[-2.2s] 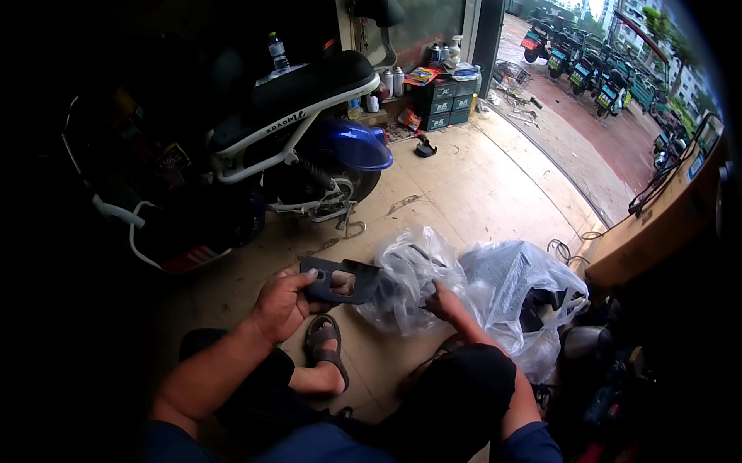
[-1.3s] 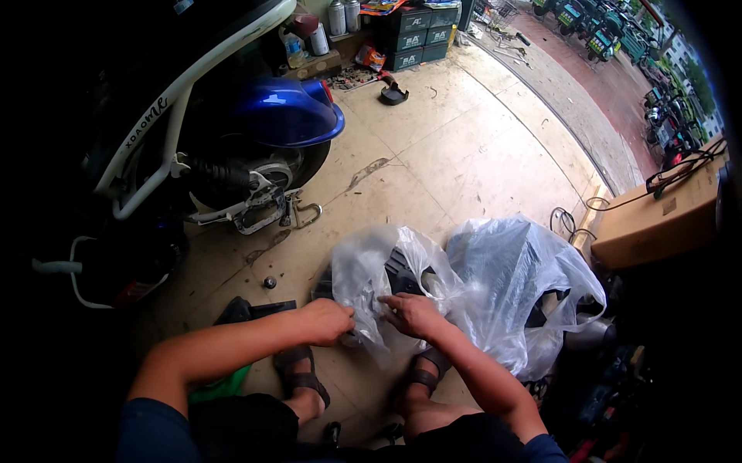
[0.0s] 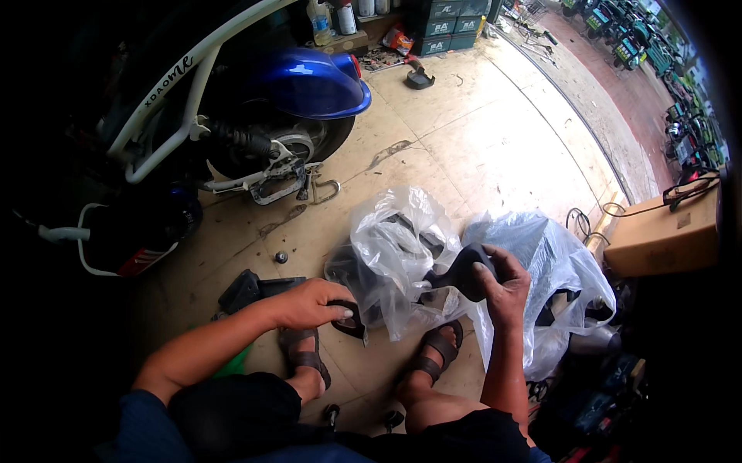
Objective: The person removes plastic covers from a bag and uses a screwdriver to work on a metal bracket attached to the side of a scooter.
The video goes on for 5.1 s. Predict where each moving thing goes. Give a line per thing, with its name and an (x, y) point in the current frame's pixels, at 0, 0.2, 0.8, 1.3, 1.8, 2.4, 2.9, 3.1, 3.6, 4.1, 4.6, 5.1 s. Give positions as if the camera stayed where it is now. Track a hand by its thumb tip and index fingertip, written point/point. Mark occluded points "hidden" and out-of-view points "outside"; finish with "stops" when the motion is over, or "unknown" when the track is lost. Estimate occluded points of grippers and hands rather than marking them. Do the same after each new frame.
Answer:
black plastic plate with cutout: (347, 318) (345, 291) (319, 284) (382, 268) (378, 278) (361, 300) (361, 303) hidden hidden hidden hidden hidden
black plastic cover with two screw holes: (463, 272) (472, 267) (367, 285) (362, 295) (357, 312) (350, 335) (356, 331) (351, 330) (350, 333) stops
left hand: (346, 315)/(354, 309) (324, 274)/(337, 276) (323, 264)/(343, 249) (319, 274)/(349, 272) (334, 292)/(355, 287) (346, 314)/(357, 309) (343, 316)/(357, 308) (345, 322)/(358, 314) (347, 325)/(360, 317) (349, 326)/(362, 320) stops
right hand: (481, 267)/(484, 251) (530, 259)/(524, 240) (420, 284)/(412, 276) (409, 287)/(399, 283) (405, 295)/(398, 291) (388, 325)/(382, 311) (396, 322)/(394, 303) (390, 319)/(386, 299) (389, 319)/(382, 302) stops

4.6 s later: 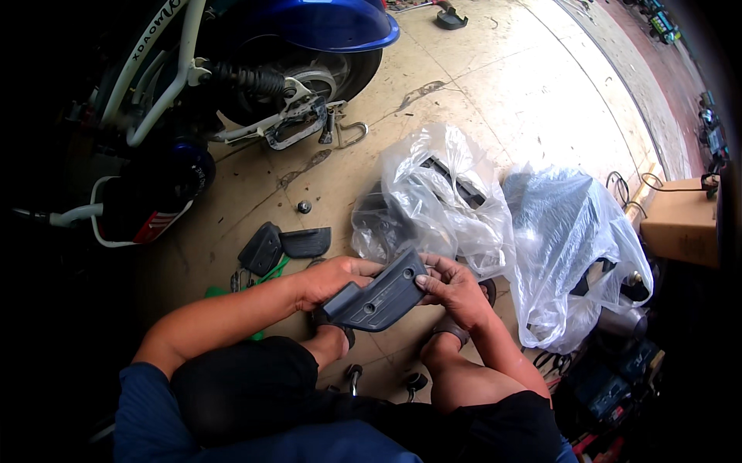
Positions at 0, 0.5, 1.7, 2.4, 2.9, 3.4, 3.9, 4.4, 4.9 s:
black plastic cover with two screw holes: (378, 295) (378, 296) (388, 209) (372, 217) (371, 220) (301, 231) (321, 277) (330, 281) (352, 280)
clear plastic bag of parts: (432, 201) (432, 201) (432, 201) (432, 201) (432, 201) (432, 201) (408, 209) (430, 174) (440, 152)
left hand: (376, 287)/(392, 278) (377, 288)/(394, 279) (353, 227)/(374, 216) (358, 232)/(366, 217) (355, 232)/(363, 222) (287, 240)/(293, 228) (307, 279)/(311, 267) (319, 285)/(326, 273) (342, 285)/(346, 278)
right hand: (420, 279)/(416, 259) (420, 279)/(417, 260) (432, 229)/(429, 218) (413, 239)/(412, 231) (412, 243)/(413, 232) (441, 243)/(462, 211) (456, 198)/(454, 196) (501, 141)/(504, 136) (502, 105)/(499, 114)

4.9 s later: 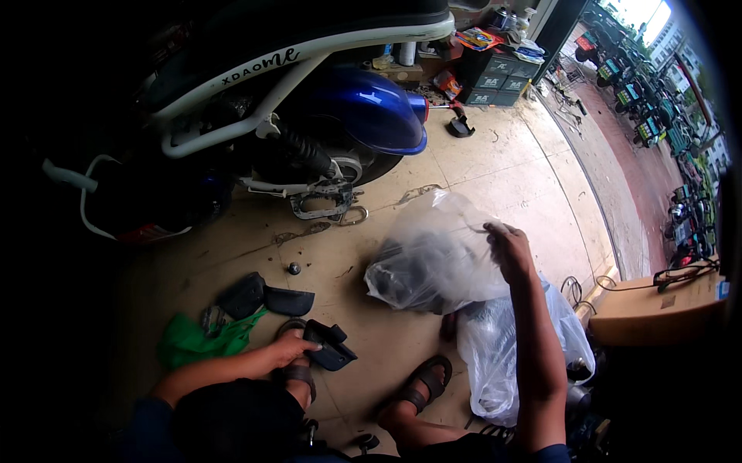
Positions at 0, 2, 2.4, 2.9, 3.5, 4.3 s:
black plastic cover with two screw holes: (329, 345) (350, 342) stops
clear plastic bag of parts: (435, 255) (492, 198) stops
ribbed black footrest cover: (241, 296) (256, 290) (375, 297) (579, 373) hidden hidden
smooth black footrest cover: (289, 301) (268, 284) (392, 294) (583, 385) hidden hidden
screwdriver with red and yellow handle: hidden (419, 314) (392, 318) (537, 403) (538, 397) (486, 410)
small round metal cap: (293, 269) (293, 269) (293, 269) (291, 266) (337, 295) (474, 410)
left hand: (317, 347)/(320, 342) (256, 297)/(250, 285) (352, 319)/(347, 289) (292, 285)/(299, 272) (339, 300)/(343, 293) (455, 393)/(450, 386)
right hand: (493, 225)/(488, 231) (406, 327)/(411, 324) (374, 326)/(376, 323) (564, 381)/(567, 382) (538, 385)/(533, 389) (471, 418)/(472, 415)

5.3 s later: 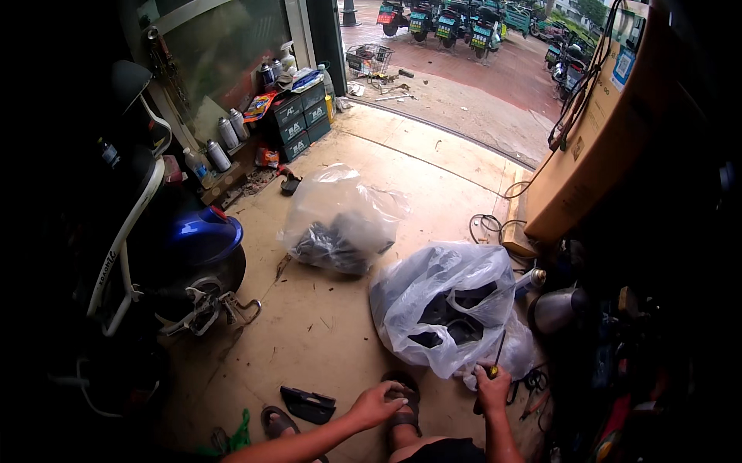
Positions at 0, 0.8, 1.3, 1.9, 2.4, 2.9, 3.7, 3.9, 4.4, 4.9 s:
large bluish-white plastic bag of covers: (443, 306) (443, 306) (449, 305) (449, 306) (442, 313) (465, 306) outside (532, 445) outside outside
small knotted translucent bag: (512, 351) (512, 351) (536, 328) (610, 253) (584, 271) stops
screwdriver with red and yellow handle: (493, 372) (513, 387) (527, 374) (532, 297) (477, 327) (590, 317) (670, 368) (627, 371) (631, 347) (175, 366)
left hand: (406, 402)/(402, 390) (423, 372)/(443, 338) (394, 362)/(393, 357) (409, 379)/(409, 365) (421, 410)/(429, 389) (431, 384)/(457, 369) (492, 394)/(509, 377) (471, 396)/(481, 385) (290, 373)/(294, 356) (188, 332)/(209, 330)
right hand: (479, 366)/(480, 363) (494, 381)/(527, 376) (537, 350)/(545, 346) (517, 290)/(536, 279) (469, 327)/(478, 324) (584, 293)/(576, 291) (663, 353)/(659, 361) (615, 365)/(612, 371) (626, 340)/(621, 326) (166, 378)/(175, 358)

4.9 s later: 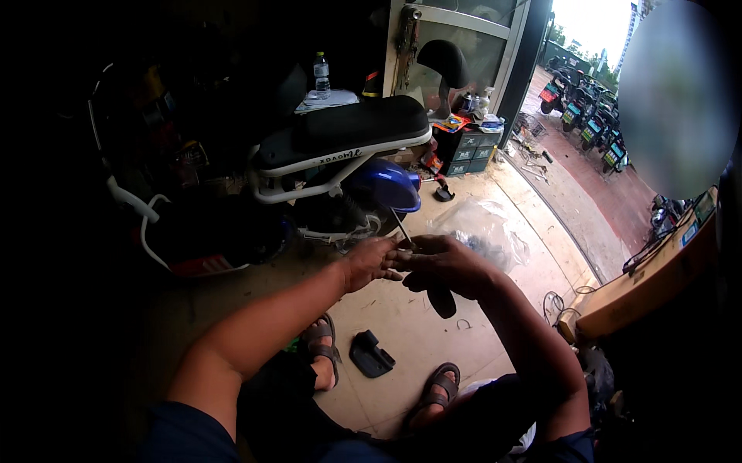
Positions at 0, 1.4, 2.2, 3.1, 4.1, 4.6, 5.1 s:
screwdriver with red and yellow handle: (417, 255) (372, 272) stops
left hand: (399, 242)/(411, 250) (370, 258)/(375, 263) stops
right hand: (414, 258)/(408, 251) (372, 277)/(364, 283) (372, 278)/(366, 284) (378, 273)/(368, 275) (366, 286)/(369, 289) (394, 291)/(374, 291) (386, 287)/(375, 282)

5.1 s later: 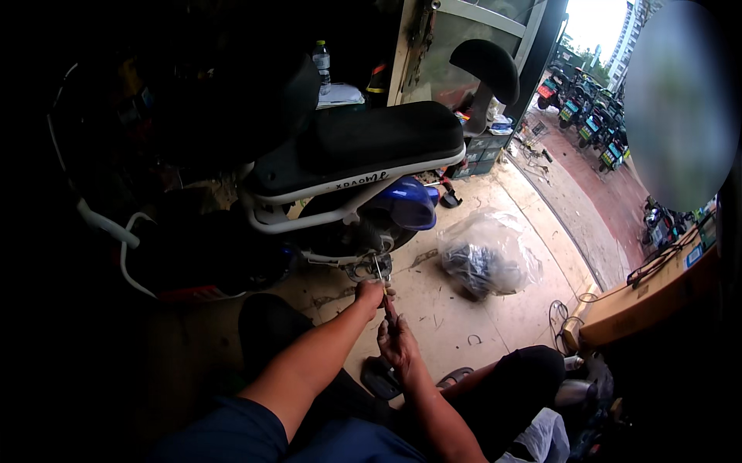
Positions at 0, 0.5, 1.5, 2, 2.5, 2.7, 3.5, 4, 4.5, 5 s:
right hand: (402, 314)/(389, 307) (398, 315)/(392, 304) (387, 311)/(379, 313) (389, 309)/(393, 304) (384, 313)/(386, 305) (386, 309)/(381, 311) (381, 311)/(385, 308) (394, 315)/(383, 311) (383, 310)/(377, 308) (383, 307)/(373, 310)

